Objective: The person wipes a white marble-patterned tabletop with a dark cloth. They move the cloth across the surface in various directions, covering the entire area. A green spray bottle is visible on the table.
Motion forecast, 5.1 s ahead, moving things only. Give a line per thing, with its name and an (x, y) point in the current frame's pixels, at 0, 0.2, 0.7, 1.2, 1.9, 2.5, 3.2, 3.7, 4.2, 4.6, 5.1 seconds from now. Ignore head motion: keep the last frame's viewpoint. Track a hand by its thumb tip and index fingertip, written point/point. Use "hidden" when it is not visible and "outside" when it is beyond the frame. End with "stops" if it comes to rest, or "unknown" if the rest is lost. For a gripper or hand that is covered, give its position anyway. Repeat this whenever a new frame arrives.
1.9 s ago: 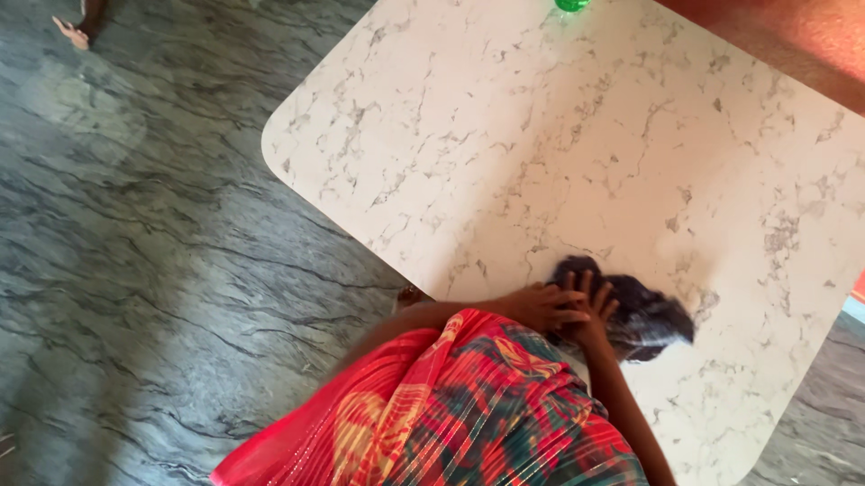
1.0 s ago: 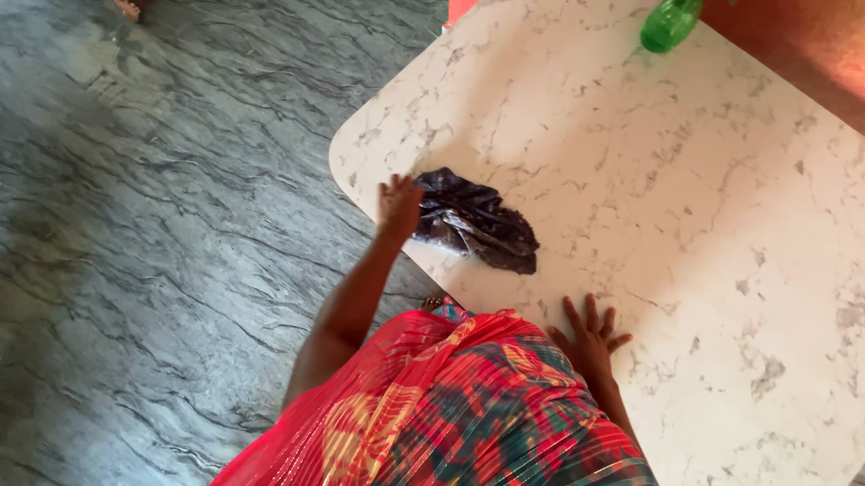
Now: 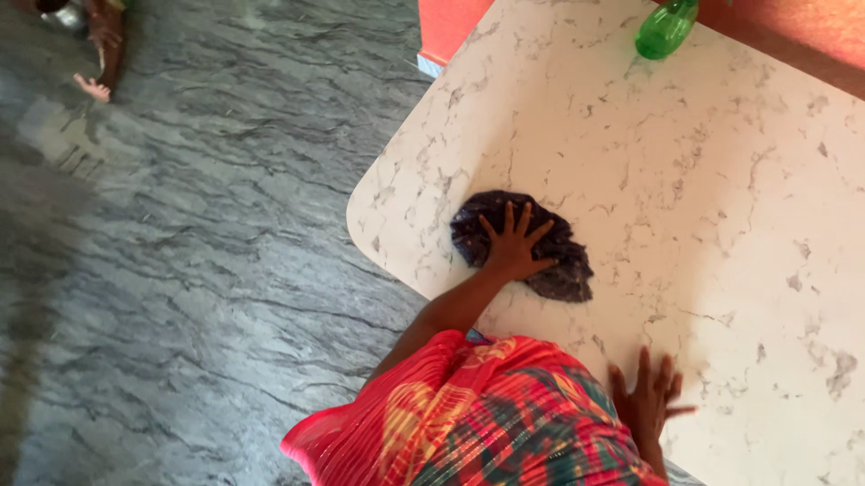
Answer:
dark dotted cloth: (520, 244) (502, 223) (408, 202) (453, 251) (557, 322) (511, 251) (440, 197) (478, 205) (534, 290) (547, 296) (690, 333)
left hand: (554, 266)/(549, 223) (533, 239)/(529, 199) (431, 215)/(412, 179) (492, 289)/(471, 236) (590, 376)/(599, 328) (544, 272)/(537, 231) (478, 206)/(454, 167) (526, 236)/(505, 186) (563, 340)/(574, 300) (532, 334)/(527, 317) (464, 281)/(462, 267)
right hand: (610, 367)/(645, 343) (623, 381)/(658, 366) (626, 382)/(656, 369) (627, 369)/(656, 357) (628, 371)/(657, 359) (632, 381)/(661, 368) (627, 385)/(660, 371) (631, 377)/(660, 362) (592, 316)/(593, 296) (538, 336)/(529, 302) (695, 348)/(728, 321)

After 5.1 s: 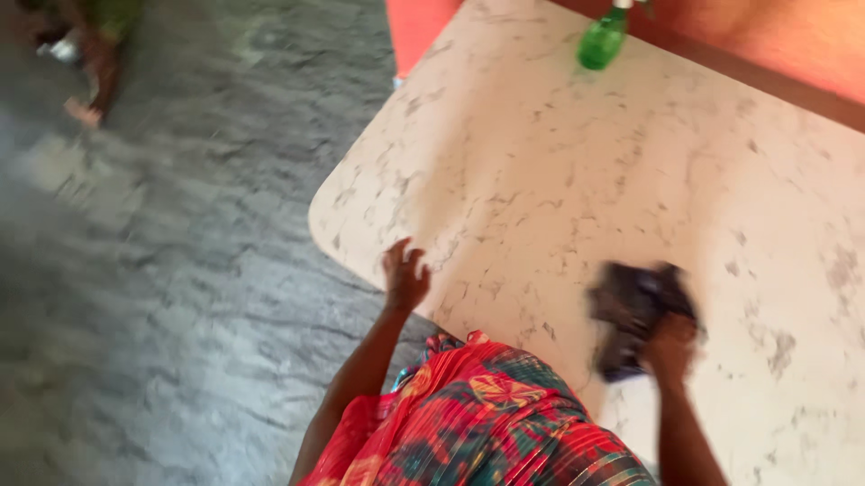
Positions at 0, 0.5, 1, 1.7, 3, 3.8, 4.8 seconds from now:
dark dotted cloth: (641, 316) (619, 351) (460, 285) (591, 391) (800, 402) (625, 264) (830, 383)
left hand: (426, 268)/(423, 254) (405, 267)/(396, 247) (396, 259)/(395, 240) (418, 269)/(415, 245) (559, 348)/(562, 326) (573, 350)/(574, 326) unknown
right hand: (645, 330)/(675, 304) (585, 365)/(609, 327) (438, 326)/(430, 292) (570, 395)/(605, 385) (762, 367)/(813, 373) (606, 262)/(605, 245) (810, 370)/(853, 375)

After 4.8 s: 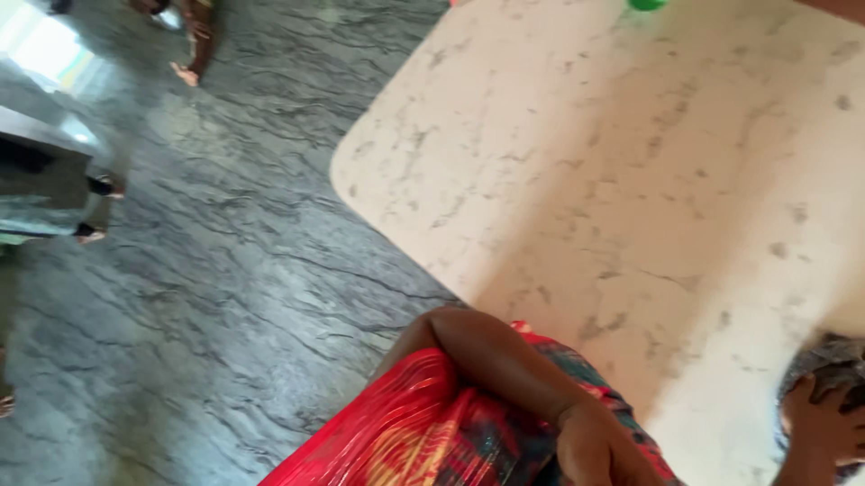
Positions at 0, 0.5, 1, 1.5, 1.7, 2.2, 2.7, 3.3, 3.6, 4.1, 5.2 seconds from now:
dark dotted cloth: (830, 382) (608, 285) (522, 262) (661, 354) (631, 318) (449, 233) (652, 309) (535, 287) (494, 281) (545, 344) (574, 352)
right hand: (802, 365)/outside (544, 305)/(568, 279) (498, 275)/(526, 251) (615, 357)/(683, 354) (574, 320)/(616, 305) (427, 252)/(435, 231) (618, 323)/(673, 312) (487, 306)/(512, 279) (465, 317)/(478, 289) (529, 403)/(554, 368) (626, 424)/(628, 416)

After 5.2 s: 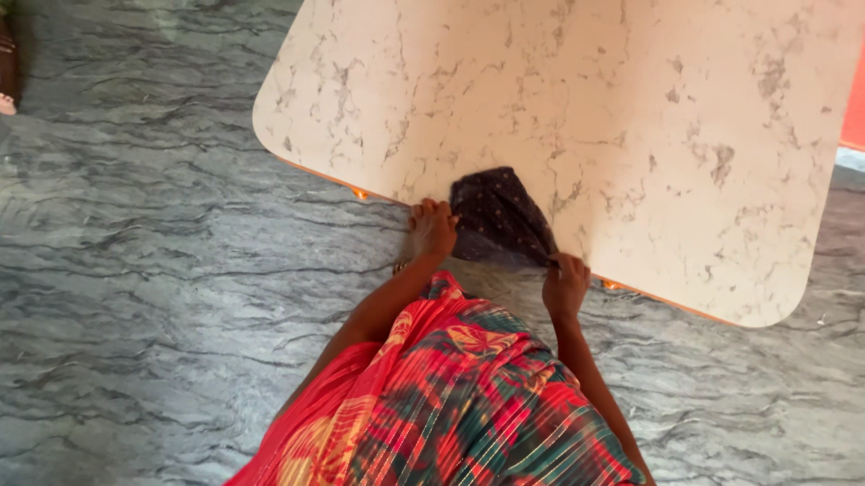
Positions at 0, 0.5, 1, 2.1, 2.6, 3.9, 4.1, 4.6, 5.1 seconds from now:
dark dotted cloth: (500, 220) (549, 143) (532, 168) (532, 189) (529, 200) (481, 152) (452, 140) (385, 132) (406, 164)
left hand: (458, 219)/(446, 213) (490, 55)/(474, 67) (460, 179)/(450, 160) (500, 193)/(501, 170) (534, 217)/(548, 195) (473, 154)/(490, 139) (444, 140)/(460, 122) (351, 124)/(353, 107) (360, 158)/(357, 149)
right hand: (554, 265)/(554, 257) (663, 140)/(731, 91) (588, 228)/(606, 208) (583, 237)/(616, 224) (548, 234)/(559, 210) (480, 220)/(468, 187) (460, 206)/(441, 172) (415, 177)/(395, 162) (470, 200)/(449, 194)

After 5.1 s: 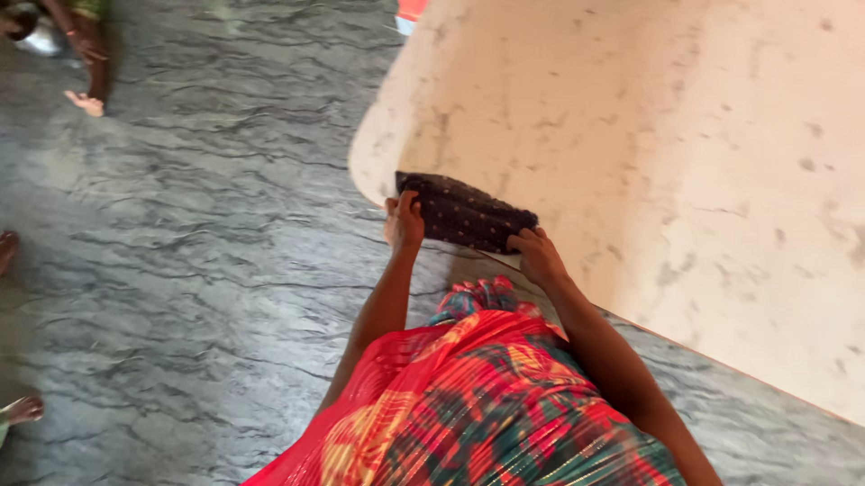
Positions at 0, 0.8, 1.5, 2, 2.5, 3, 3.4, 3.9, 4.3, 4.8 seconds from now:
dark dotted cloth: (465, 213) (607, 288) (778, 349) outside outside outside outside outside outside outside
left hand: (418, 203)/(415, 194) (561, 279)/(554, 268) (739, 313)/(734, 304) outside outside outside outside outside outside outside
right hand: (531, 255)/(509, 247) (684, 330)/(673, 323) (839, 423)/(830, 410) outside outside outside outside outside outside outside

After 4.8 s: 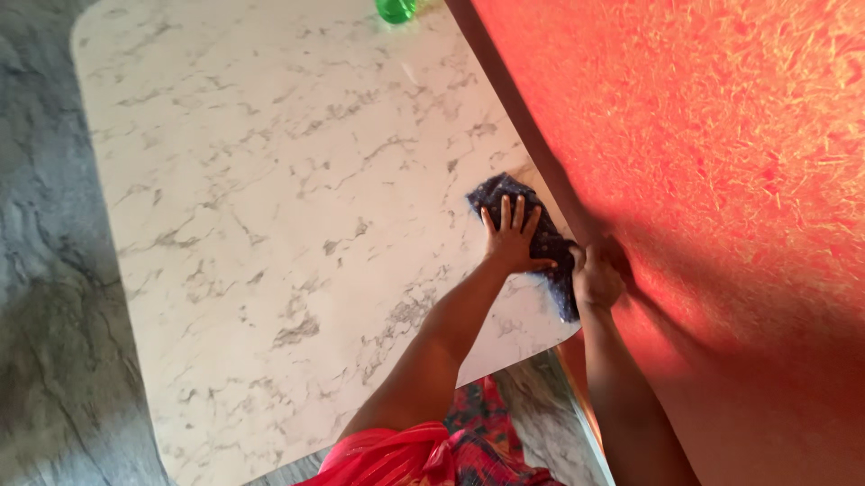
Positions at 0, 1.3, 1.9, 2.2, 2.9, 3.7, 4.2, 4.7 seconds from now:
dark dotted cloth: (530, 236) (275, 349) (273, 365) (277, 343) (244, 301) (274, 168) (299, 86) (244, 103)
left hand: (554, 268)/(536, 207) (296, 399)/(271, 342) (232, 356)/(225, 352) (213, 328)/(200, 319) (168, 302)/(168, 280) (161, 195)/(168, 171) (170, 194)/(179, 170) (131, 159)/(139, 148)
right hand: (576, 248)/(591, 254) (302, 371)/(313, 362) (315, 339)/(308, 329) (242, 374)/(254, 331) (190, 309)/(214, 277) (243, 126)/(271, 114) (265, 49)/(293, 40) (224, 126)/(231, 113)

